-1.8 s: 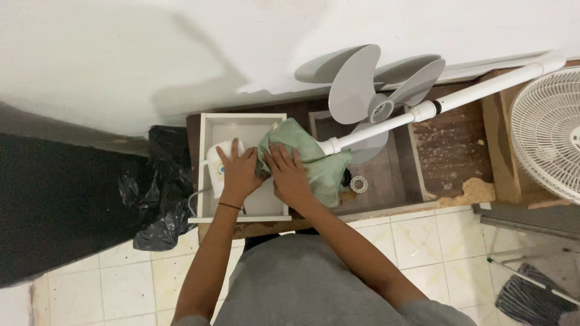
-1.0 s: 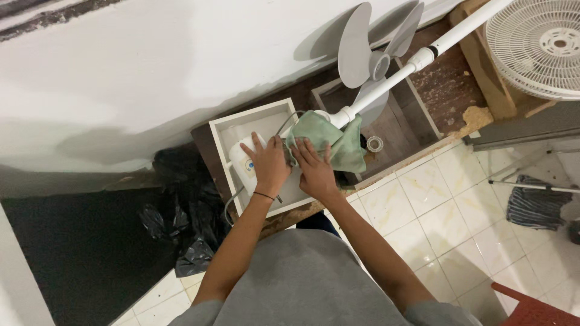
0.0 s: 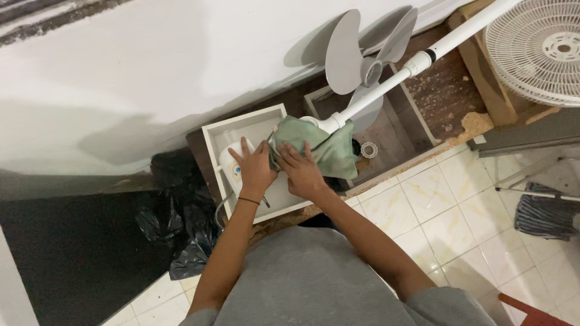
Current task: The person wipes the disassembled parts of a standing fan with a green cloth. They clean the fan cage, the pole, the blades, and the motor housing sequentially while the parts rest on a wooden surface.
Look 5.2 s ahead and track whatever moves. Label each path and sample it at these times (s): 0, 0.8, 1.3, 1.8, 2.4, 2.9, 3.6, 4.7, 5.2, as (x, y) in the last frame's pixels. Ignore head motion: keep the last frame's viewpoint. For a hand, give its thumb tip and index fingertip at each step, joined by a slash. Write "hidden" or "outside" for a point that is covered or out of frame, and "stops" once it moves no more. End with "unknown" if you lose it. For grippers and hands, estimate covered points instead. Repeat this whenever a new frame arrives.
green cloth: (315, 149) (319, 147) (318, 146) (318, 147) (316, 142) (319, 146) (317, 151) (315, 163) (315, 162)
white fan pole with motor housing: (368, 100) (367, 102) (367, 101) (366, 100) (366, 98) (375, 111) (377, 121) (374, 120) (374, 117)
left hand: (274, 171)/(265, 143) (282, 169)/(264, 144) (281, 170)/(266, 144) (281, 171)/(266, 145) (280, 171)/(264, 146) (263, 160)/(244, 137) (258, 169)/(225, 149) (272, 171)/(276, 148) (274, 165)/(275, 148)
right hand: (294, 177)/(277, 156) (301, 167)/(290, 144) (293, 169)/(283, 144) (299, 170)/(288, 145) (292, 167)/(278, 135) (298, 159)/(283, 139) (294, 168)/(281, 147) (291, 172)/(277, 158) (292, 180)/(283, 148)

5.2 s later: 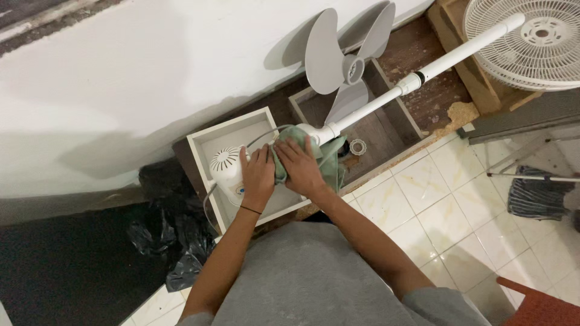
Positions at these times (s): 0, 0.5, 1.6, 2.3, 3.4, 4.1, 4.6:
white fan pole with motor housing: (364, 110) (367, 111) (373, 124) (373, 116) (366, 101) (370, 102) (373, 99)
left hand: (267, 164)/(268, 147) (271, 166)/(272, 149) (278, 175)/(273, 159) (275, 165)/(277, 161) (268, 174)/(258, 167) (271, 158)/(274, 150) (272, 160)/(275, 144)
right hand: (287, 178)/(276, 147) (294, 170)/(278, 150) (297, 187)/(287, 158) (294, 182)/(280, 151) (304, 160)/(289, 133) (301, 167)/(292, 153) (300, 173)/(285, 159)

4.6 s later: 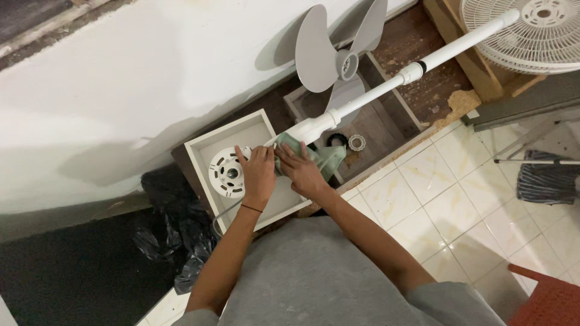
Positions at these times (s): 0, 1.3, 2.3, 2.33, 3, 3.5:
green cloth: (310, 158) (305, 152) (312, 148) (310, 148) (313, 150) (317, 148)
left hand: (267, 164)/(270, 148) (269, 167)/(269, 152) (270, 164)/(270, 153) (270, 164)/(270, 152) (274, 164)/(270, 145) (284, 157)/(280, 135)
right hand: (297, 176)/(281, 163) (289, 170)/(276, 144) (303, 147)/(311, 121) (300, 153)/(303, 128) (300, 166)/(306, 132) (317, 149)/(322, 116)

